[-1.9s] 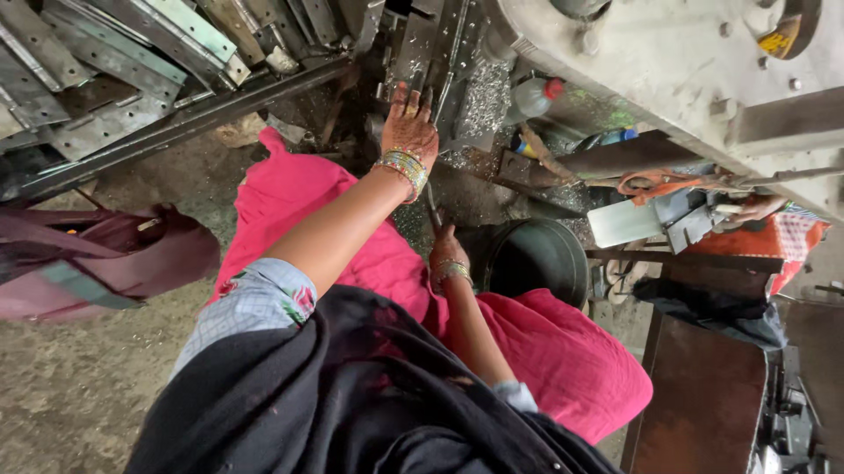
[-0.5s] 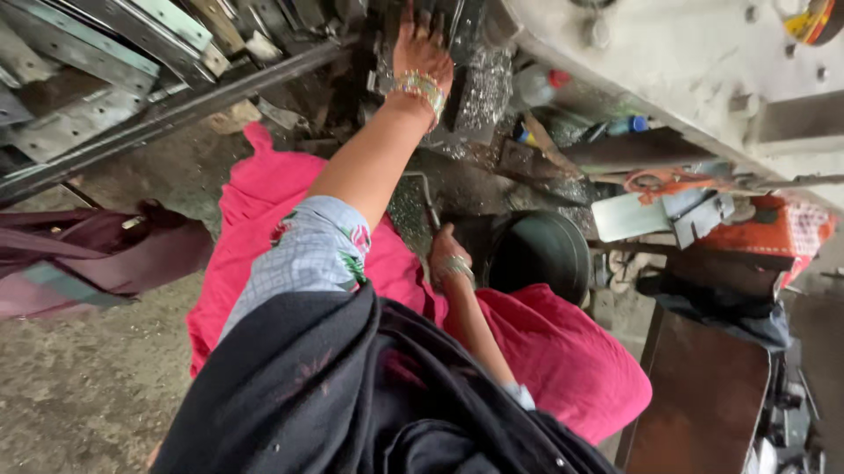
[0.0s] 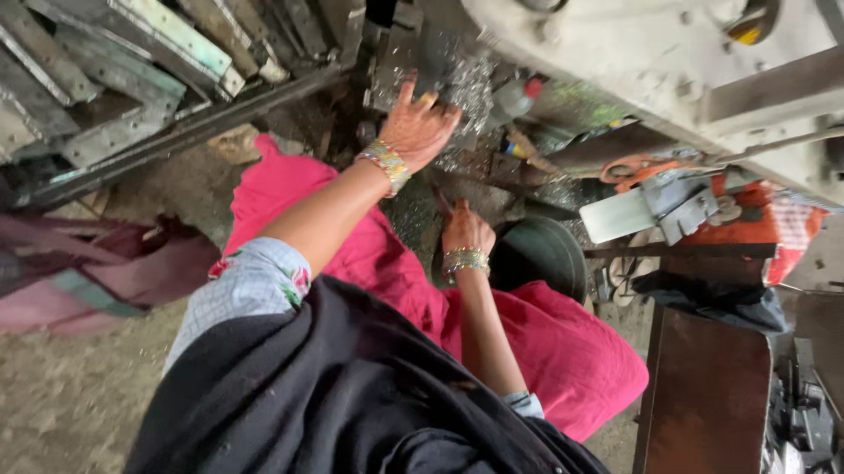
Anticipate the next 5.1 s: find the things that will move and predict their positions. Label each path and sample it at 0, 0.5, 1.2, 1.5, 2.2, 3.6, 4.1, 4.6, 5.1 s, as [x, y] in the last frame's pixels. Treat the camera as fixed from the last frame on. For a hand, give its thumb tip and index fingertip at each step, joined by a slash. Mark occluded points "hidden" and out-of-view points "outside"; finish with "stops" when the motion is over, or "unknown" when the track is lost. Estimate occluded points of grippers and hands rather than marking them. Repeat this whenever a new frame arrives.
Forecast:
bent metal lever handle: [438, 195] [437, 192] [437, 202] [428, 208] [433, 198] [439, 208] [421, 210] [439, 175] [456, 168]
long steel hinge: [437, 68] [426, 89] [437, 63] [436, 65] [434, 45] [441, 45] [391, 31] hidden hidden
left hand: [448, 124]/[447, 110] [421, 149]/[419, 141] [428, 126]/[419, 120] [430, 125]/[419, 120] [407, 63]/[405, 51] [423, 74]/[420, 54] [415, 82]/[410, 57] outside unknown
right hand: [454, 212]/[461, 206] [455, 218]/[459, 206] [451, 235]/[459, 231] [436, 246]/[445, 232] [448, 237]/[456, 230] [448, 237]/[455, 230] [429, 247]/[441, 242] [448, 186]/[468, 176] [461, 177]/[480, 170]

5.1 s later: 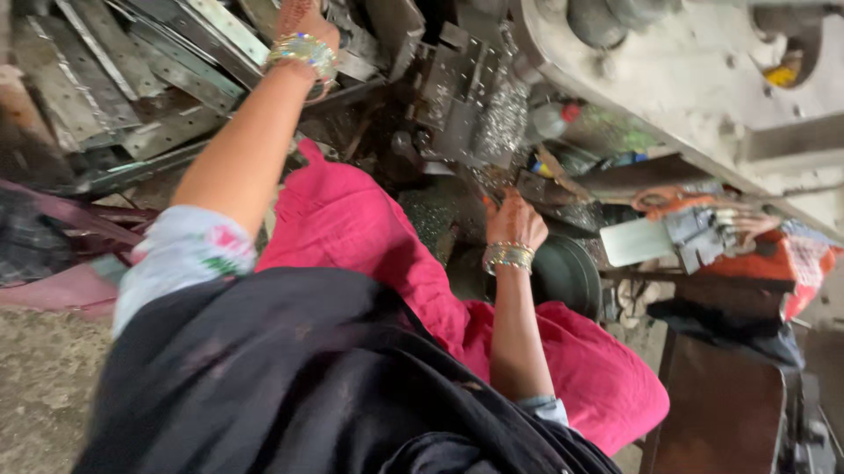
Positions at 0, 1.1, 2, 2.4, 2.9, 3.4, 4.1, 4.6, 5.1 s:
bent metal lever handle: [483, 194] [473, 204] [470, 207] [467, 203] [445, 230] [440, 224] [448, 224] [447, 225] [462, 219]
long steel hinge: hidden [462, 103] [462, 130] [455, 104] [456, 106] [457, 89] [467, 72] [452, 65] [471, 90]
right hand: [487, 203]/[507, 197] [475, 225]/[491, 220] [477, 229]/[489, 223] [474, 229]/[487, 221] [454, 253]/[461, 246] [451, 258]/[465, 242] [460, 261]/[466, 254] [458, 264]/[463, 252] [476, 237]/[484, 222]

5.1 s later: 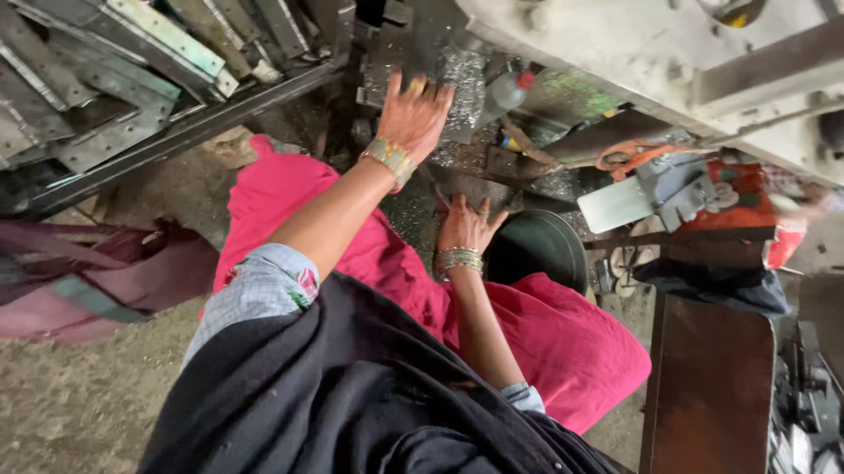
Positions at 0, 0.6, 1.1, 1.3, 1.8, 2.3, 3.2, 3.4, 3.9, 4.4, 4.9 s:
bent metal lever handle: [437, 191] [438, 187] [427, 209] [432, 198] [427, 201] [423, 206] [432, 197] [433, 190] [439, 211] [430, 212] [433, 206]
long steel hinge: [427, 55] [422, 66] [421, 73] [422, 55] [421, 51] [421, 39] hidden hidden hidden hidden hidden
long steel hinge: hidden hidden hidden hidden hidden hidden hidden [317, 62] [414, 103] [399, 81] [417, 80]
left hand: [439, 109]/[439, 96] [396, 104]/[394, 81] [416, 129]/[409, 122] [419, 120]/[409, 120] [422, 104]/[416, 102] [422, 72]/[417, 64] [278, 13]/outside [314, 56]/[309, 44] [423, 146]/[417, 138] [411, 136]/[406, 134] [416, 120]/[410, 120]
right hand: [453, 208]/[460, 192] [458, 207]/[462, 194] [441, 240]/[450, 224] [448, 239]/[457, 222] [445, 242]/[452, 223] [443, 240]/[453, 231] [448, 228]/[461, 212] [447, 223]/[460, 210] [457, 224]/[466, 213] [437, 243]/[445, 227] [448, 236]/[449, 220]

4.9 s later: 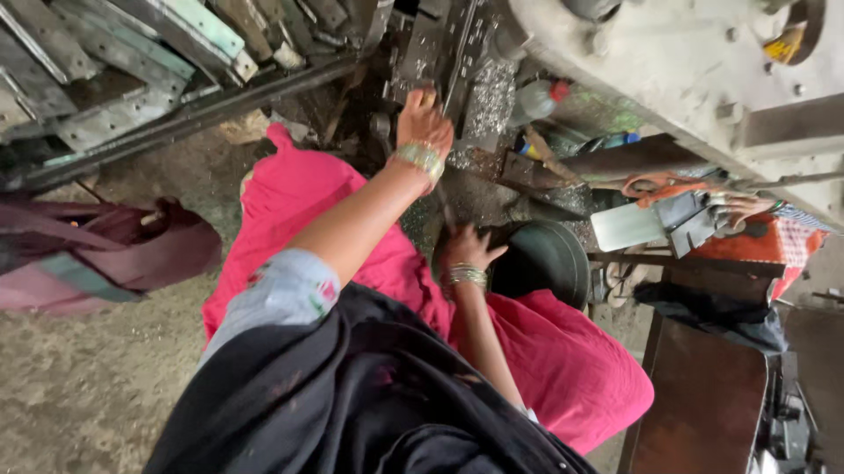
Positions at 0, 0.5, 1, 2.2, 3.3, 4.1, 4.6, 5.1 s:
long steel hinge: [446, 79] [456, 56] [450, 41] [452, 64] [459, 79] [452, 44] hidden hidden
left hand: [440, 120]/[433, 118] [445, 109]/[437, 115] [448, 83]/[432, 91] [463, 108]/[454, 106] [457, 129]/[445, 121] [447, 69]/[442, 65] [315, 52]/[315, 42] [358, 57]/[363, 56]
right hand: [456, 238]/[458, 222] [457, 234]/[467, 220] [453, 236]/[466, 220] [456, 227]/[467, 214] [442, 253]/[459, 234] [453, 243]/[458, 224] [464, 240]/[472, 229] [460, 238]/[468, 226]

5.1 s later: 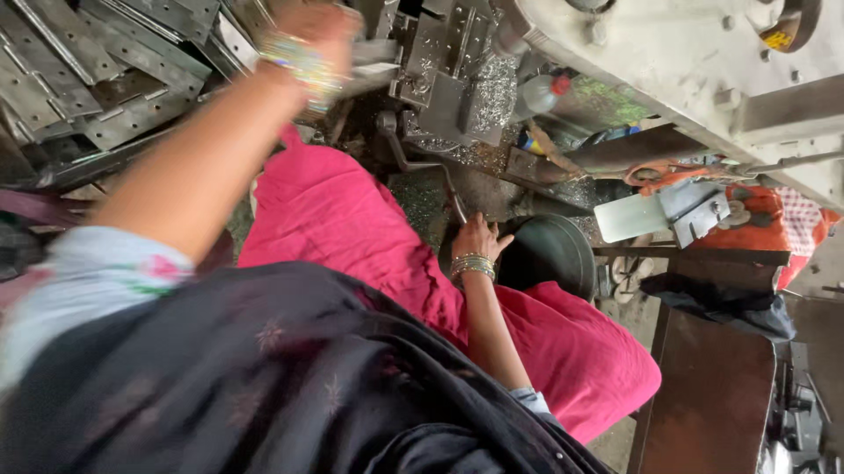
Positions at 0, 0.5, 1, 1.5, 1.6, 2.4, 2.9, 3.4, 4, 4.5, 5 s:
bent metal lever handle: [451, 191] [463, 201] [460, 198] [451, 197] [438, 207] [451, 188] [453, 193] [455, 187] [458, 193] [454, 200] [451, 195]
long steel hinge: [363, 66] [456, 93] [457, 64] [458, 71] [455, 66] [466, 35] [471, 40] [460, 75] [470, 51] [451, 91] [463, 67]
left hand: [374, 47]/[378, 47] [451, 142]/[444, 136] [447, 131]/[435, 128] [447, 131]/[438, 125] [449, 124]/[440, 115] [452, 65]/[442, 67] [466, 70]/[467, 46] [446, 139]/[448, 115] [468, 113]/[461, 110] [446, 141]/[438, 140] [436, 116]/[424, 109]
right hand: [470, 230]/[477, 218] [475, 224]/[486, 212] [471, 234]/[480, 226] [459, 227]/[471, 223] [449, 238]/[462, 222] [463, 228]/[472, 224] [465, 233]/[472, 215] [472, 219]/[476, 216] [465, 222]/[475, 214] [466, 221]/[482, 209] [460, 231]/[473, 221]

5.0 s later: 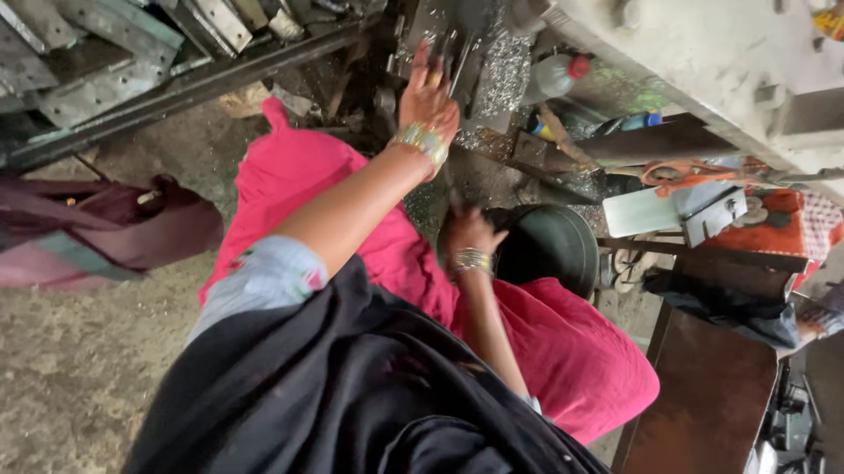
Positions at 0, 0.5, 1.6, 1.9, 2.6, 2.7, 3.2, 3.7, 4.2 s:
long steel hinge: hidden hidden hidden hidden hidden [418, 93] [459, 75] [458, 52] [460, 64]
left hand: [433, 104]/[421, 97] [456, 103]/[447, 97] [369, 28]/[370, 27] [269, 39]/[274, 34] unknown

